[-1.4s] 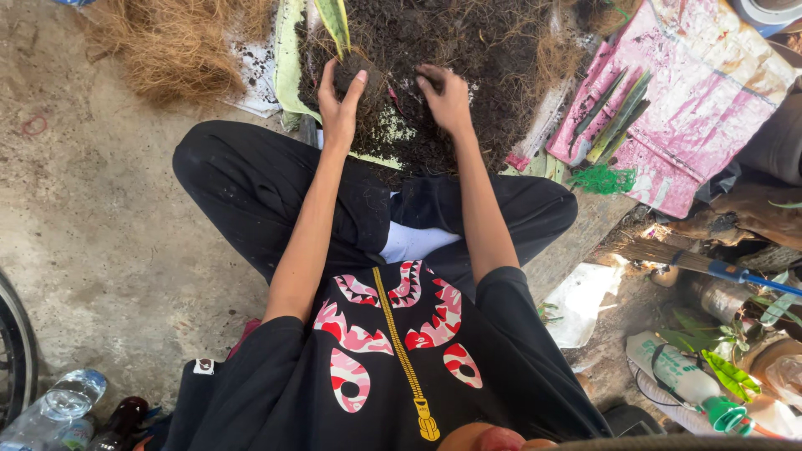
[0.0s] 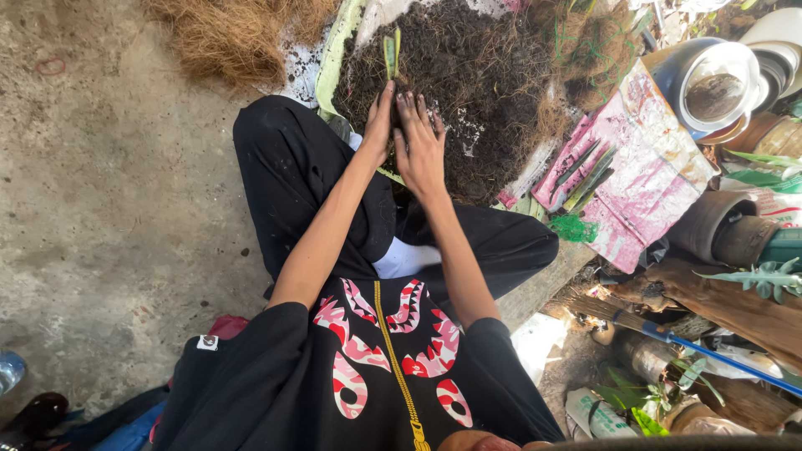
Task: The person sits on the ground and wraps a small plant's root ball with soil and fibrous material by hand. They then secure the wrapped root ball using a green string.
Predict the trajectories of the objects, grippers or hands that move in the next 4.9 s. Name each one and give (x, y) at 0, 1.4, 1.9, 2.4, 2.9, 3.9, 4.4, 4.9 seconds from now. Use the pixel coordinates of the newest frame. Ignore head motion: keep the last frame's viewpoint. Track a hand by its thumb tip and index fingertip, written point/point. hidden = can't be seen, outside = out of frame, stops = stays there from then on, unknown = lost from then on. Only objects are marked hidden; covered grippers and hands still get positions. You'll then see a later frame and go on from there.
small snake plant with soil root ball: (400, 90) (463, 144) (476, 142) (467, 133) (447, 109) (392, 111) (392, 112) (405, 119)
left hand: (389, 85)/(405, 87) (487, 157)/(473, 122) (503, 158)/(486, 138) (492, 163)/(474, 122) (470, 129)/(447, 70) (394, 102)/(367, 85) (389, 95)/(383, 89) (401, 100)/(393, 94)
right hand: (401, 132)/(405, 100) (497, 130)/(466, 102) (499, 146)/(467, 123) (486, 136)/(463, 115) (406, 183)/(434, 146) (434, 160)/(449, 147) (419, 195)/(417, 189) (432, 131)/(441, 111)

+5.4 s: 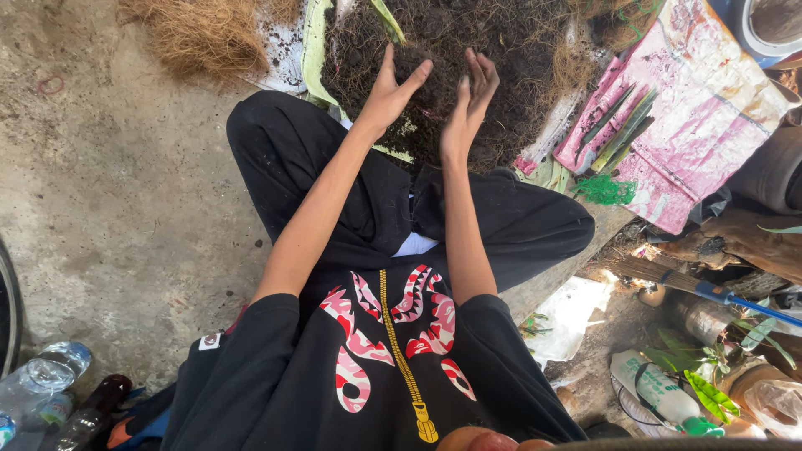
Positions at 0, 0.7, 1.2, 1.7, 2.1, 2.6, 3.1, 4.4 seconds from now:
small snake plant with soil root ball: (412, 65) (423, 82) (386, 73) (393, 82) (395, 71) (391, 77) (403, 86) (425, 110)
left hand: (428, 68)/(387, 45) (442, 79)/(422, 52) (391, 49)/(340, 35) (395, 57)/(348, 42) (387, 58)/(375, 41) (380, 56)/(395, 57) (392, 55)/(414, 69) (444, 105)/(437, 99)
right hand: (468, 78)/(472, 53) (459, 73)/(450, 61) (420, 100)/(446, 75) (440, 120)/(439, 106) (449, 116)/(458, 92) (432, 156)/(428, 145) (425, 101)/(424, 85) (457, 97)/(458, 81)

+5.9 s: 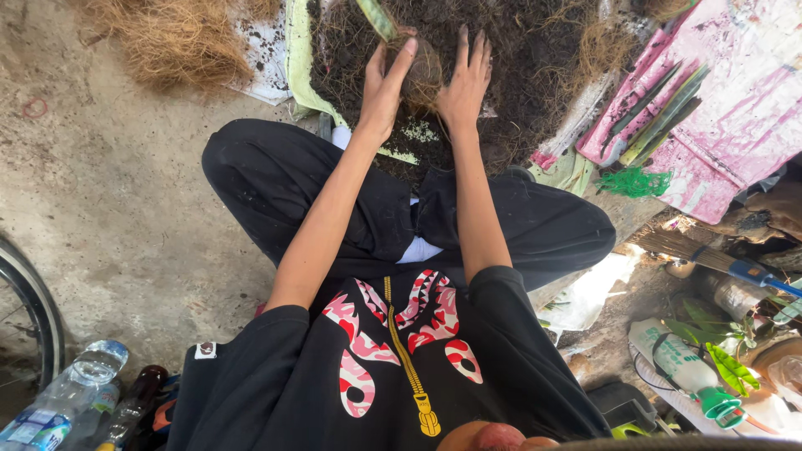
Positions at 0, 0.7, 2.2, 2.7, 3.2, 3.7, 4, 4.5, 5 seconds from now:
small snake plant with soil root ball: (414, 65) (416, 72) (433, 85) (414, 67) (427, 65) (391, 71) (397, 70) (411, 71) (411, 70)
left hand: (409, 53)/(400, 35) (397, 39)/(402, 27) (444, 87)/(431, 61) (438, 76)/(426, 44) (452, 82)/(421, 30) (384, 46)/(371, 29) (392, 48)/(378, 29) (410, 56)/(395, 36) (395, 50)/(386, 40)
right hand: (432, 64)/(467, 27) (450, 124)/(450, 106) (468, 71)/(460, 50) (452, 72)/(442, 54) (466, 77)/(432, 60) (423, 81)/(466, 45) (418, 83)/(432, 39) (438, 110)/(442, 90) (479, 98)/(484, 74)

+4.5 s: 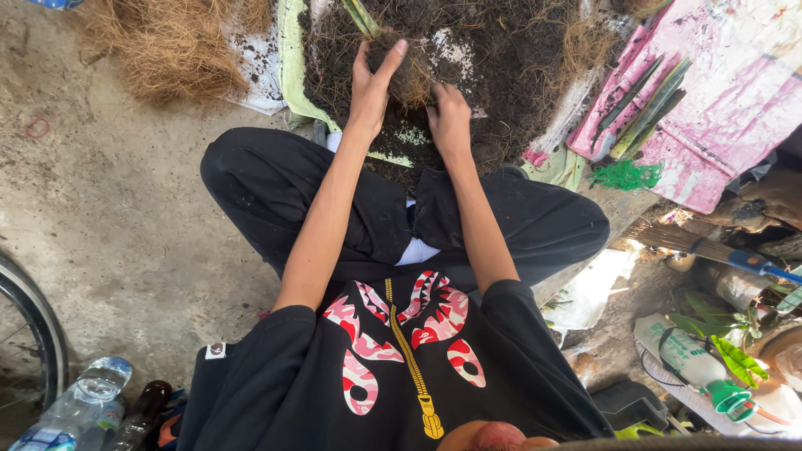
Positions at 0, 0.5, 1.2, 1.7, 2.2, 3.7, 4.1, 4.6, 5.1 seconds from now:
small snake plant with soil root ball: (401, 68) (401, 68) (399, 65) (421, 75) (412, 82) (384, 51) (404, 57) (407, 69) (406, 76)
left hand: (399, 52)/(384, 35) (384, 47)/(376, 40) (385, 46)/(397, 41) (440, 88)/(419, 46) (428, 71)/(409, 54) (400, 52)/(366, 24) (395, 49)/(371, 32) (391, 53)/(378, 43) (387, 57)/(379, 44)
right hand: (431, 107)/(434, 87) (469, 90)/(474, 68) (431, 93)/(459, 42) (473, 69)/(461, 55) (458, 66)/(418, 58) (435, 111)/(432, 93) (455, 80)/(456, 57) (412, 90)/(454, 40) (400, 92)/(425, 50)

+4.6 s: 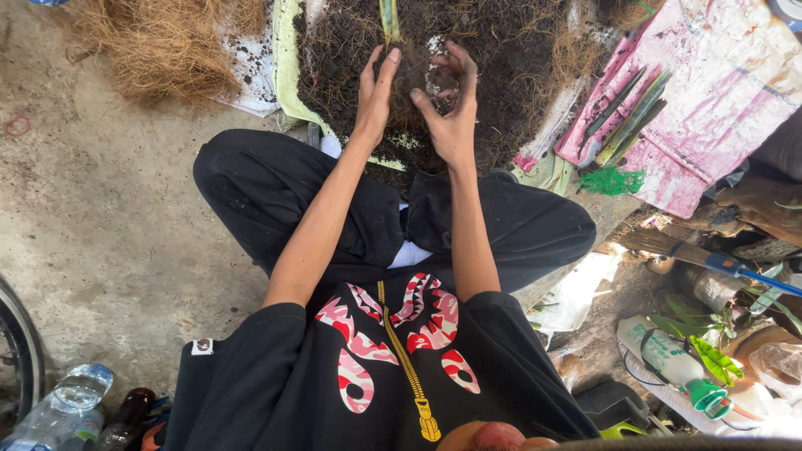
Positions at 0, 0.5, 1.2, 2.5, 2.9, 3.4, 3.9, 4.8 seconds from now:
small snake plant with soil root ball: (406, 75) (405, 82) (429, 91) (434, 106) (373, 96) (384, 96) (406, 107) (447, 110)
left hand: (391, 60)/(378, 50) (387, 63)/(378, 51) (447, 99)/(418, 68) (466, 138)/(439, 73) (399, 112)/(345, 61) (369, 86)/(343, 59) (385, 92)/(368, 72) (475, 117)/(461, 84)
right hand: (411, 95)/(453, 47) (400, 97)/(424, 56) (488, 73)/(442, 46) (480, 97)/(444, 79) (464, 104)/(472, 81) (469, 104)/(467, 103) (441, 137)/(447, 111) (478, 92)/(453, 66)

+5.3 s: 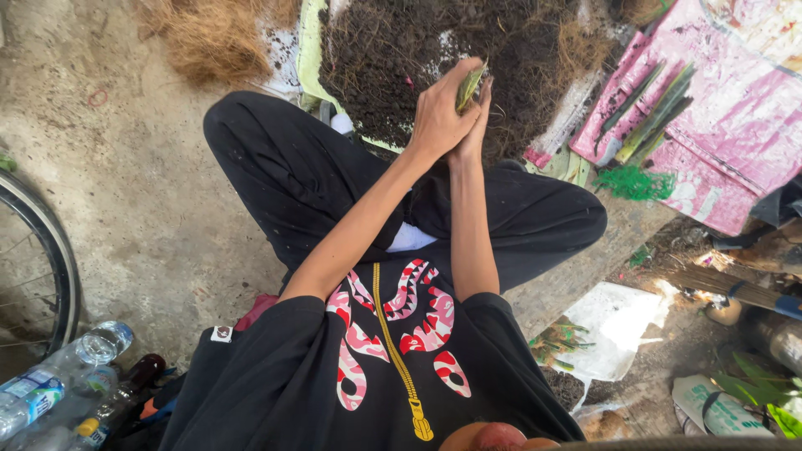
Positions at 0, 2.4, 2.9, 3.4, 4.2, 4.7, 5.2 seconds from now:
small snake plant with soil root ball: (465, 98) (463, 50) (463, 50) (463, 50) (463, 50) (463, 50) hidden
clump of brown coconut fiber: hidden outside outside outside outside (358, 20) outside
left hand: (479, 97)/(478, 58) outside outside outside outside unknown
right hand: (492, 90)/(470, 74) outside outside outside (286, 10)/outside (348, 26)/outside (472, 8)/outside

